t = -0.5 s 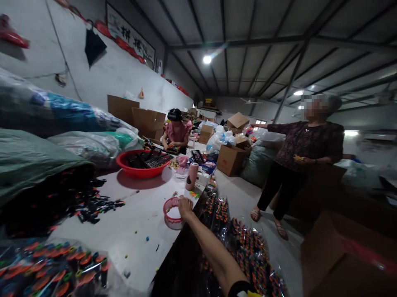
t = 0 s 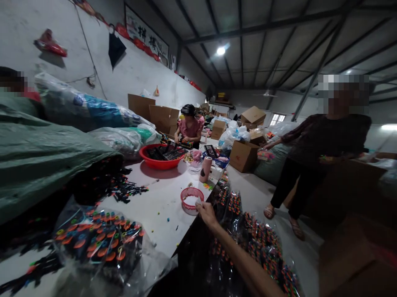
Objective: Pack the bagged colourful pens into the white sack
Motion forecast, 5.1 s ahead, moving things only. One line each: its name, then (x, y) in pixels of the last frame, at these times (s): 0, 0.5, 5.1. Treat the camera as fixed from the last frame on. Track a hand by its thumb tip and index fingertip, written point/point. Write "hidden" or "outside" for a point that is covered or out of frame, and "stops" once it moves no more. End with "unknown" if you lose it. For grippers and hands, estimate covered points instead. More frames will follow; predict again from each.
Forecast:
small white paper label: (193, 201) (174, 281) hidden
right hand: (194, 206)/(195, 216) (167, 293)/outside (189, 251)/(188, 242)

